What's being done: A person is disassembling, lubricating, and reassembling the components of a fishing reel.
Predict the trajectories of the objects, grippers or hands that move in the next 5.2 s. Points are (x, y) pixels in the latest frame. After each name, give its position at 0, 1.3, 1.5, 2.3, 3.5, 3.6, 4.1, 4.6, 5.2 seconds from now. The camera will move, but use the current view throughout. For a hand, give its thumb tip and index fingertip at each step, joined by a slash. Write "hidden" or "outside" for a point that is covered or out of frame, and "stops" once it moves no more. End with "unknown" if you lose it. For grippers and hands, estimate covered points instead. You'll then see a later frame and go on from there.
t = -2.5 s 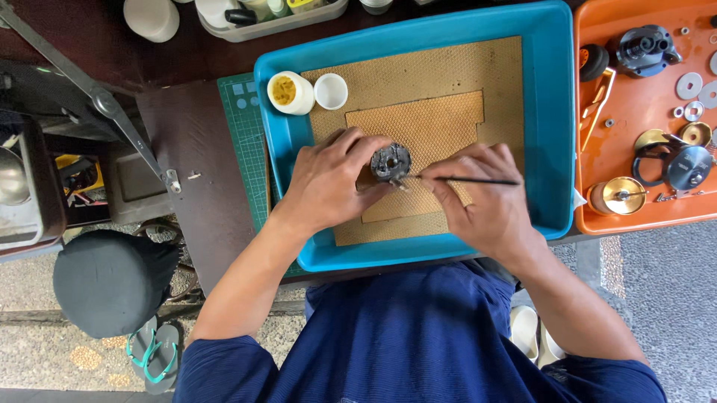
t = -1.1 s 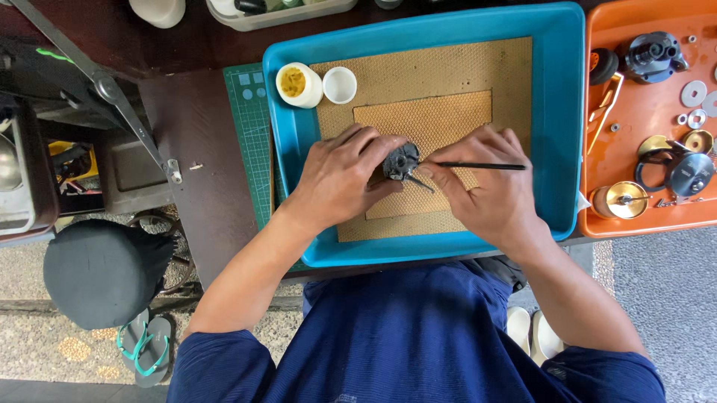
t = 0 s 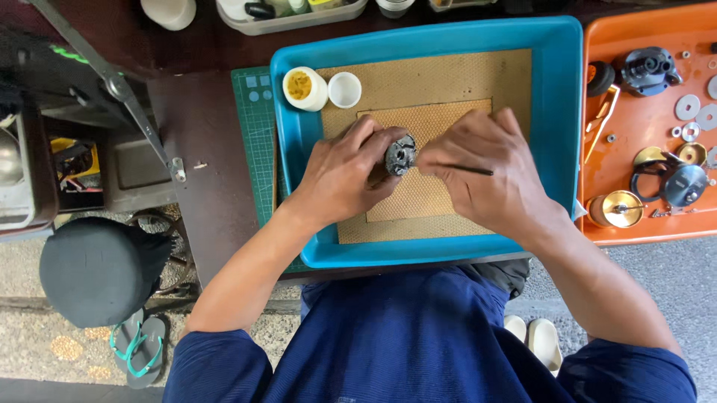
thin black brush: (454, 167) (487, 182) (480, 198) (482, 168) (470, 152) (464, 161) (461, 153) (455, 158) (454, 170)
left hand: (397, 181)/(406, 135) (401, 179)/(385, 134) stops
right hand: (419, 160)/(421, 164) (447, 169)/(452, 173) (442, 174)/(442, 182) (455, 161)/(451, 167) (428, 144)/(426, 151) (425, 145)/(421, 152) (424, 143)/(424, 151) (409, 157)/(410, 161) (412, 151)/(407, 161)

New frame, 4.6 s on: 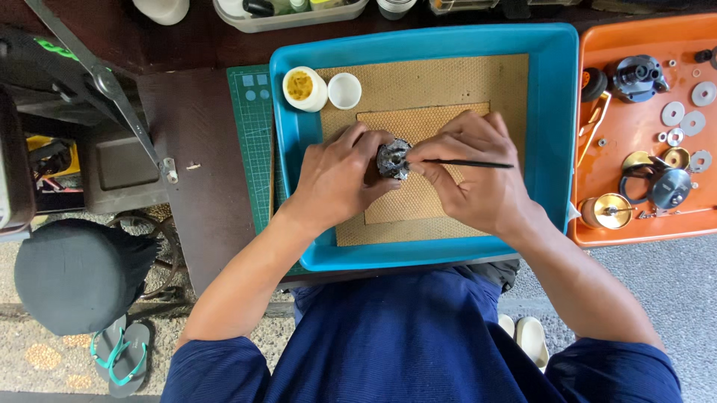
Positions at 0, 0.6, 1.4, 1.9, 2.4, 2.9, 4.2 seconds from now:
thin black brush: (458, 162) (458, 174) (447, 169) (462, 144) (446, 193) (461, 198) (472, 185)
left hand: (397, 185)/(392, 137) (397, 184)/(390, 137) (393, 187)/(391, 140) (397, 184)/(396, 140) (400, 182)/(395, 139) (400, 183)/(393, 138) (413, 188)/(382, 145)
right hand: (412, 160)/(413, 165) (415, 155)/(411, 164) (410, 164)/(407, 170) (417, 157)/(420, 157) (417, 170)/(415, 183) (433, 166)/(411, 184) (443, 172)/(444, 176)

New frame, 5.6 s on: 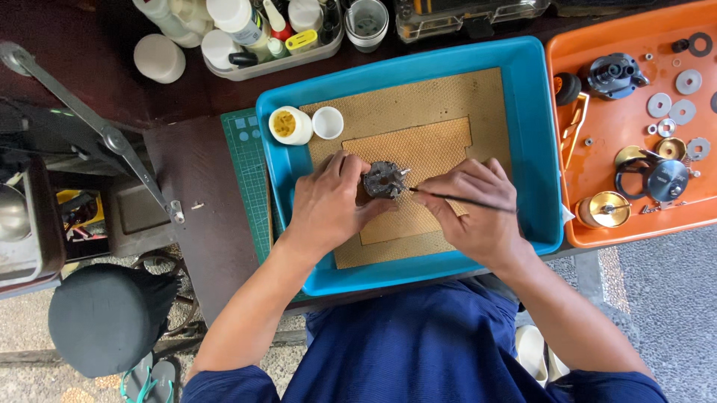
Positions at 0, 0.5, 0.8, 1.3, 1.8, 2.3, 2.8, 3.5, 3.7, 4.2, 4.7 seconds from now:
thin black brush: (459, 199) (448, 220) (448, 219) (443, 211) (463, 195) (459, 195) (459, 152) (316, 91) (400, 109) (460, 205) (463, 209)
left hand: (399, 204)/(362, 168) (402, 205)/(363, 169) (401, 207)/(363, 168) (406, 205)/(373, 170) (404, 209)/(367, 174) (406, 210)/(370, 172) (387, 201)/(356, 174) (380, 209)/(353, 171) (376, 213)/(361, 176) (384, 206)/(374, 165) (386, 204)/(377, 166)
right hand: (421, 184)/(421, 190) (418, 193)/(415, 201) (416, 192)/(417, 203) (413, 188)/(417, 190) (419, 185)/(427, 191) (418, 180)/(429, 191) (392, 160)/(395, 156) (286, 118)/(280, 110) (349, 128)/(347, 117) (421, 191)/(421, 193) (420, 193)/(417, 198)

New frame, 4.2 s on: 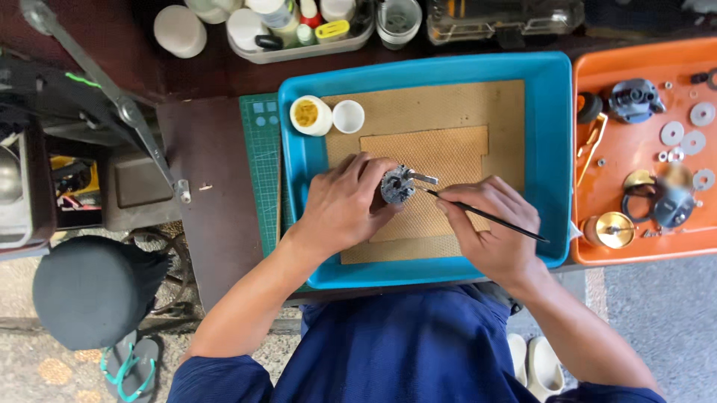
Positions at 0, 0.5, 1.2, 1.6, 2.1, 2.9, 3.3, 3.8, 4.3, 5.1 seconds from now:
thin black brush: (481, 213) (483, 216) (475, 223) (489, 223) (469, 232) (485, 217) (487, 214) (465, 228) (456, 208) (444, 192)
right hand: (442, 195)/(442, 197) (440, 197)/(438, 201) (436, 202)/(430, 208) (442, 200)/(441, 207) (442, 207)/(437, 218) (448, 192)/(442, 198) (447, 193)/(441, 197) (436, 200)/(429, 208) (423, 184)/(415, 196) (400, 197)/(405, 198)

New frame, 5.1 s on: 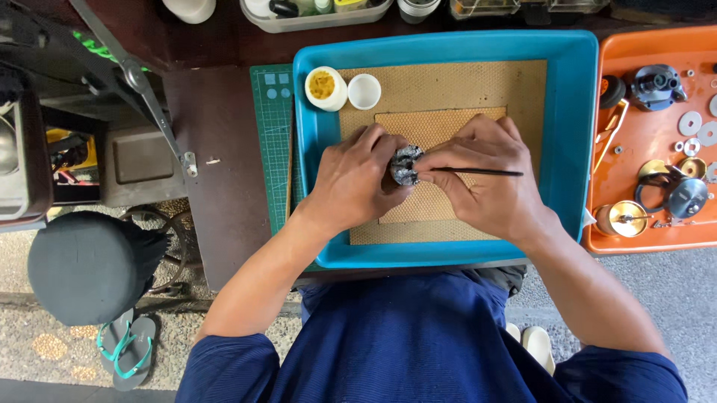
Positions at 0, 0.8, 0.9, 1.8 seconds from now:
thin black brush: (466, 170) (467, 171) (465, 174) (456, 183)

